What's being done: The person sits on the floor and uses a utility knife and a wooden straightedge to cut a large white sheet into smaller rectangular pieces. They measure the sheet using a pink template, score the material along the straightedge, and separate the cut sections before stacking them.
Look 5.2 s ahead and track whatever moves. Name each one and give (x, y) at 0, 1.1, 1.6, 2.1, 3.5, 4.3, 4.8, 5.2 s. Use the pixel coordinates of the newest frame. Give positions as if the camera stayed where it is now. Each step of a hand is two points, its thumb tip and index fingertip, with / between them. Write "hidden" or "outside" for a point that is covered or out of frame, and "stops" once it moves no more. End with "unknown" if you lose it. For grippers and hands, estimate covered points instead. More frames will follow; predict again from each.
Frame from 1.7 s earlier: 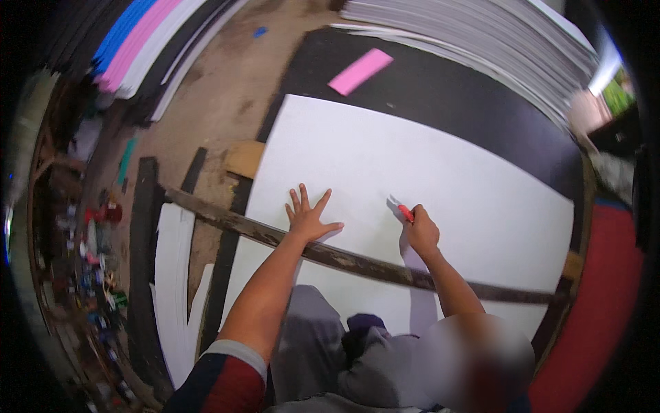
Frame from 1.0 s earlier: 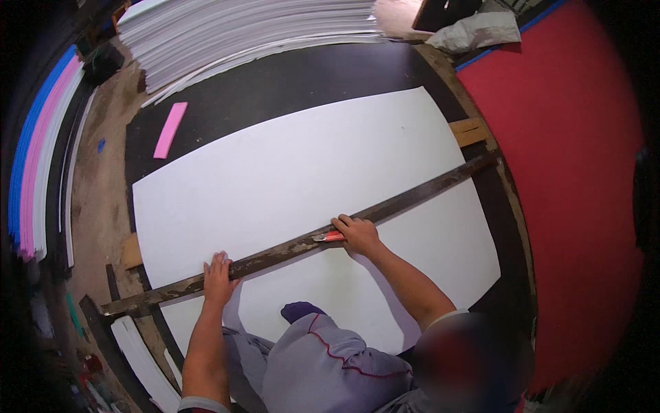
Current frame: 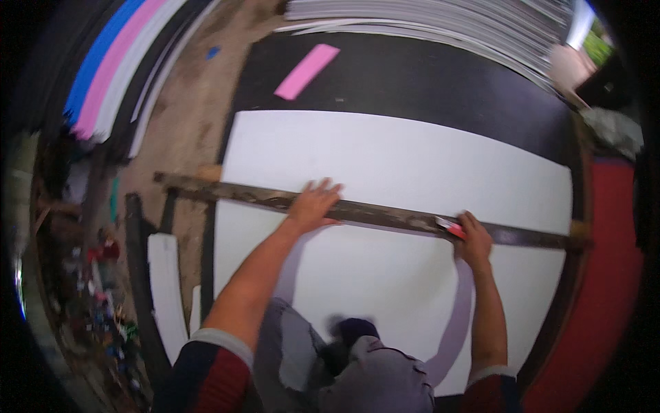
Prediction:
dark wooden straightedge: (376, 215) (352, 214) (369, 212) (418, 203) (409, 208) (410, 216) (412, 213) (400, 211)
red utility knife: (455, 229) (463, 227) (462, 223) (473, 205) (480, 187) (434, 188) stops
left hand: (336, 225)/(338, 195) (346, 225)/(343, 201) (342, 220)/(345, 193) (321, 211)/(326, 182) (326, 211)/(328, 184) (312, 186)/(306, 163) (316, 183)/(310, 161) (326, 187)/(317, 166)
right hand: (457, 238)/(462, 216) (465, 232)/(467, 211) (462, 230)/(466, 206) (470, 218)/(478, 195) (470, 190)/(479, 181) (440, 191)/(445, 187) stops

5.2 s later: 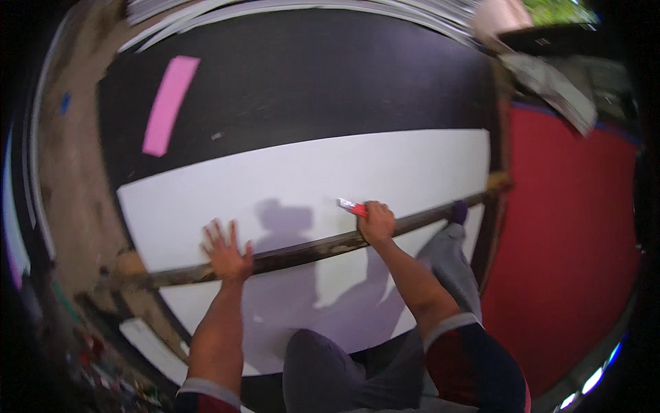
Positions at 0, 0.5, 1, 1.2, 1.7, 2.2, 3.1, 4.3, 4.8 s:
dark wooden straightedge: (325, 248) (271, 254) (236, 255) (221, 263) (197, 260) (183, 264) (267, 251) (339, 239) (342, 242)
red utility knife: (357, 210) (306, 219) (315, 211) (314, 210) (183, 257) (166, 259) (293, 242) (369, 224) (367, 228)
left hand: (248, 243)/(230, 221) (258, 233)/(242, 212) (125, 269)/(136, 277) (123, 273)/(130, 285) (131, 264)/(137, 278) (134, 265)/(142, 279) (123, 272)/(133, 285) (292, 213)/(267, 202) (289, 216)/(266, 205)
right hand: (362, 213)/(365, 208) (312, 224)/(314, 217) (319, 217)/(321, 210) (318, 218)/(322, 210) (194, 260)/(193, 253) (176, 263)/(177, 257) (313, 246)/(311, 239) (385, 229)/(384, 225) (383, 230)/(382, 223)

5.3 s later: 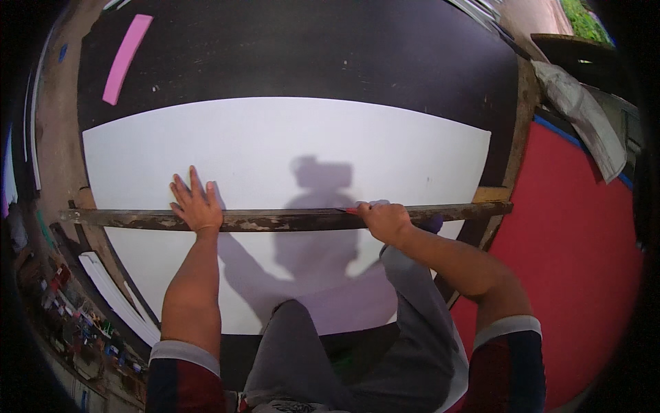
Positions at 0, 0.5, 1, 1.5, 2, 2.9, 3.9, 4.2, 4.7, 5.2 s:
dark wooden straightedge: (298, 221) (325, 222) (338, 223) (325, 220) (269, 215) (245, 214) (288, 209) stops
red utility knife: (353, 211) (415, 210) (466, 209) (498, 198) (337, 177) (287, 172) (113, 200) (105, 202) (121, 198) (179, 191)
large white foam sheet: (294, 240) (294, 240) (294, 240) (294, 240) (294, 240) (294, 240) (213, 202) (208, 202) (197, 203) (227, 210)
right hand: (371, 218)/(371, 212) (430, 217)/(427, 208) (479, 213)/(477, 206) (501, 208)/(503, 206) (344, 187)/(348, 185) (294, 184)/(300, 182) (124, 202)/(116, 193) (118, 201)/(105, 194) (135, 200)/(124, 190) (199, 199)/(188, 185)

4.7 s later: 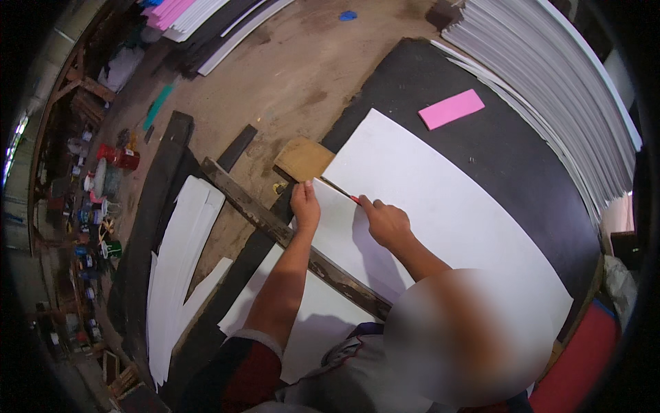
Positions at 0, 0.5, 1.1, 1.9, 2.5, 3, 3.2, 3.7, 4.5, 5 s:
red utility knife: (355, 199) (447, 251) (508, 303) (536, 319) (543, 337) (544, 341) (546, 343) (553, 353) (499, 352) (499, 352)
large white foam sheet: (340, 258) (380, 290) (434, 323) (450, 335) (467, 346) (469, 347) (469, 346) (465, 342) (423, 348) (423, 348)
left hand: (309, 178)/(311, 183) (374, 212)/(362, 208) (449, 296)/(442, 278) (470, 316)/(466, 295) (496, 331)/(493, 314) (495, 330)/(494, 313) (493, 330)/(493, 314) (492, 327)/(495, 307) (468, 280)/(475, 250) (463, 274)/(479, 243)
right hand: (377, 216)/(365, 197) (453, 265)/(448, 249) (500, 307)/(498, 298) (523, 318)/(523, 309) (533, 339)/(535, 333) (538, 342)/(537, 338) (541, 344)/(540, 341) (548, 356)/(548, 355) (495, 320)/(501, 310) (515, 303)/(522, 288)

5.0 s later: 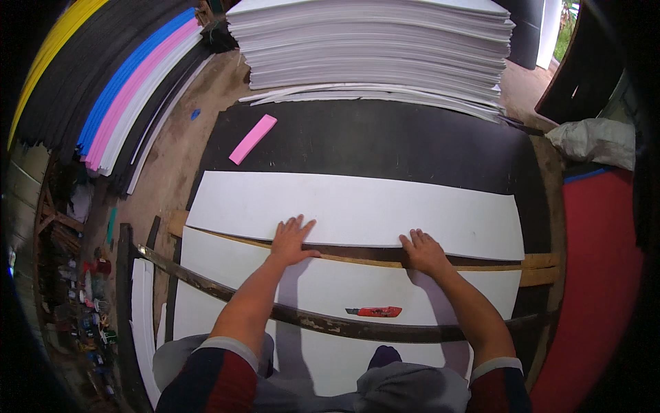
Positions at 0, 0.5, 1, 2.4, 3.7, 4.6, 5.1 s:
long white foam strip: (356, 212) (365, 203) (365, 236) (375, 110) (341, 4) outside outside
left hand: (314, 253)/(311, 220) (285, 197)/(291, 191) (284, 227)/(299, 221) (202, 72)/(236, 65) (278, 21)/(299, 11) (306, 34)/(310, 21) (312, 39)/(315, 25)
right hand: (410, 254)/(403, 235) (444, 204)/(446, 196) (443, 243)/(430, 228) (535, 55)/(489, 40) (422, 15)/(404, 7) (381, 20)/(382, 14) (359, 11)/(365, 11)

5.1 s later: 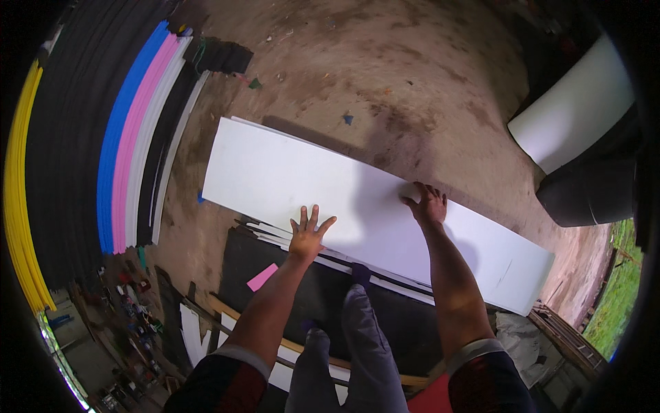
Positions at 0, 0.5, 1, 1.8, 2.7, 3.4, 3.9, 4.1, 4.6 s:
dark wooden straightedge: (262, 352) (262, 352) (262, 352) (262, 352) (310, 382) (307, 369) stops
large white foam sheet: (280, 370) (280, 370) (280, 370) (280, 370) (280, 370) (299, 364) (313, 355) stops
long white foam strip: (371, 206) (324, 215) (324, 215) (324, 215) (324, 215) (324, 215) hidden hidden hidden
left hand: (323, 247)/(334, 216) (343, 227)/(343, 210) (330, 329)/(331, 325) (338, 345)/(335, 356) (334, 339)/(330, 348) (339, 345)/(330, 351) (349, 331)/(342, 341) (341, 342)/(341, 354) (339, 344)/(344, 358)
right hand: (404, 200)/(416, 182) (356, 259)/(353, 233) (322, 333)/(303, 322) (316, 349)/(308, 356) (293, 362)/(293, 370) (296, 329)/(295, 342) (309, 317)/(305, 329) (301, 335)/(289, 342) (275, 346)/(264, 348)

